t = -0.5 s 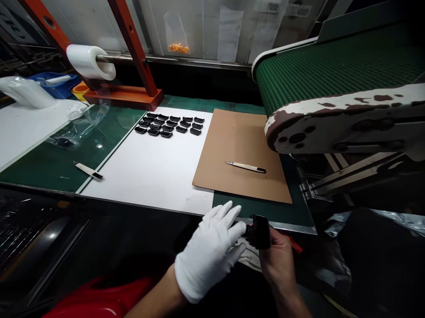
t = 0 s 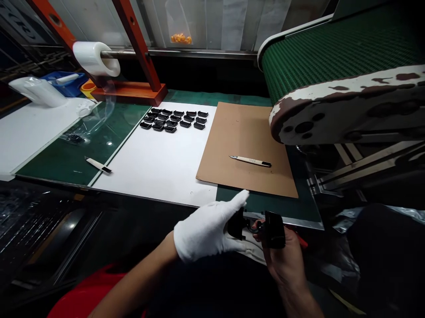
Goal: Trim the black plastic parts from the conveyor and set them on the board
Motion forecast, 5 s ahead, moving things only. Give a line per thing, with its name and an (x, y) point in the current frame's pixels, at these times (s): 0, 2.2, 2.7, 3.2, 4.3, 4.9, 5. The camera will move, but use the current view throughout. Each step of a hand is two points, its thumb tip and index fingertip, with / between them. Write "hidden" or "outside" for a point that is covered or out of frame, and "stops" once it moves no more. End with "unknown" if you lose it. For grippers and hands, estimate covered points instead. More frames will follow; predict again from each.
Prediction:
glossy black plastic part: (236, 223) hidden hidden (239, 226) (212, 170) stops
glossy black plastic part: (274, 230) hidden (232, 238) (271, 237) (230, 228) (224, 224) (222, 222)
black plastic runner: (254, 227) hidden hidden (256, 231) (246, 222) (240, 220) (236, 218)
left hand: (248, 254)/(248, 189) (229, 252)/(235, 230) (216, 255)/(226, 237) (254, 274)/(247, 196) (243, 257)/(245, 201) (234, 239)/(241, 201) (230, 230)/(239, 200)

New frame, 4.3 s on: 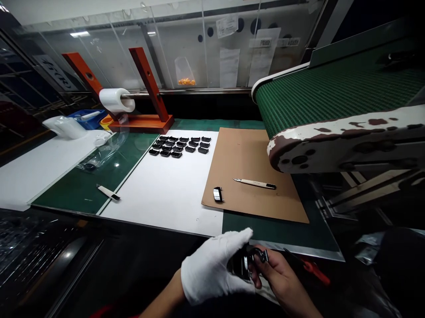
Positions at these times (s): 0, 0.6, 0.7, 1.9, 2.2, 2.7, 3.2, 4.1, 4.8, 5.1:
glossy black plastic part: (240, 263) (235, 258) (232, 255) (237, 276) (233, 263) (228, 259) (221, 256) (215, 249) (240, 276) (242, 275)
black plastic runner: (258, 255) (251, 253) (247, 251) (248, 269) hidden hidden hidden hidden hidden hidden
cream utility knife with black end: (256, 184) (256, 184) (256, 184) (256, 184) (256, 184) (256, 184) (256, 184) (267, 213) (283, 270) (287, 268)
left hand: (257, 300)/(254, 232) (246, 276)/(250, 232) (241, 265)/(248, 230) (250, 297)/(246, 244) (233, 262)/(244, 252) (221, 256)/(232, 241) (231, 269)/(225, 230) (235, 273)/(215, 217) (262, 314)/(243, 234) (265, 316)/(241, 229)
right hand: (254, 253)/(251, 271) (258, 244)/(245, 254) (261, 240)/(246, 244) (252, 266)/(247, 278) (240, 252)/(244, 265) (242, 256)/(250, 276) unknown

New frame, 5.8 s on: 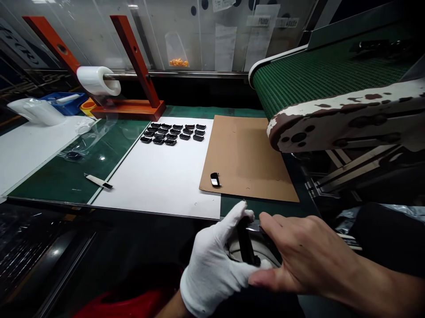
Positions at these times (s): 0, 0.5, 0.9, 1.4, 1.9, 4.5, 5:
glossy black plastic part: (245, 241) (247, 240) (247, 238) (245, 238) (245, 238) hidden (165, 187)
left hand: (272, 269)/(245, 202) (278, 273)/(248, 203) (277, 269)/(247, 202) (267, 265)/(246, 204) (271, 267)/(244, 204) (191, 185)/(177, 169) (218, 189)/(218, 165)
right hand: (248, 283)/(269, 240) (251, 284)/(270, 239) (252, 279)/(270, 240) (251, 275)/(270, 241) (255, 274)/(269, 241) unknown

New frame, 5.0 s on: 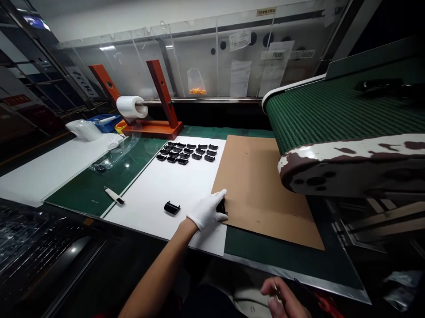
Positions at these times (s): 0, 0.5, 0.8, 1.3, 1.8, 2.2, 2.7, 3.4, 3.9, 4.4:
glossy black plastic part: (221, 207) (255, 263) outside outside outside outside outside outside outside (282, 316)
left hand: (226, 218)/(227, 190) (272, 301)/(243, 213) outside/(257, 262) outside/(271, 279) outside/(283, 274) outside/(280, 265) outside/(281, 277) outside/(278, 271) outside/(279, 272) outside/(274, 267)

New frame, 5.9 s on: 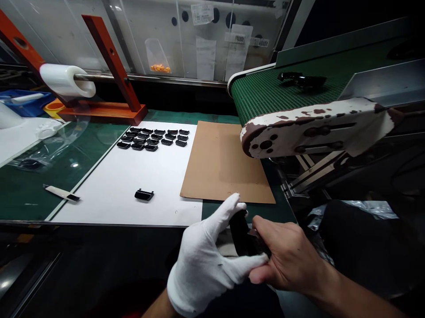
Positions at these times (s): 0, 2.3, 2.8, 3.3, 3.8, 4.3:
glossy black plastic part: (240, 233) (164, 191) stops
glossy black plastic part: (289, 78) (289, 78) (288, 69) (256, 54) (190, 230) (211, 234)
black plastic part with runner: (311, 83) (311, 83) (302, 79) (280, 62) (208, 227) (239, 230)
left hand: (263, 260)/(240, 196) (166, 158)/(171, 145) (275, 72)/(322, 50) (264, 64)/(287, 27) (194, 228)/(194, 205) (219, 240)/(214, 204)

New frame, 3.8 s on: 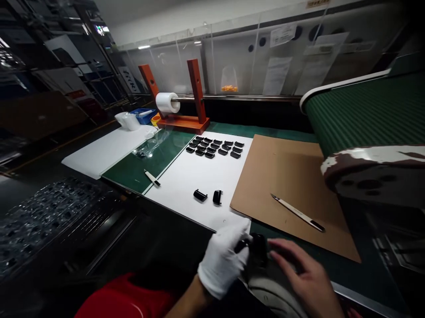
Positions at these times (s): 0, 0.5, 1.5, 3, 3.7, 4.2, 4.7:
glossy black plastic part: (242, 245) (264, 259) (271, 277) (279, 317) (278, 301) (260, 206) (265, 204)
black plastic part with runner: (260, 250) (302, 272) (316, 293) outside (319, 304) (325, 289) (298, 290)
left hand: (247, 245)/(250, 221) (277, 272)/(278, 231) (281, 306)/(291, 247) outside/(288, 279) outside/(282, 305) (263, 218)/(265, 198) outside/(296, 235)
right hand: (275, 250)/(270, 241) (290, 275)/(289, 264) (310, 288)/(290, 271) (276, 302)/(263, 293) (291, 306)/(284, 317) (344, 309)/(325, 310) (328, 297)/(316, 310)

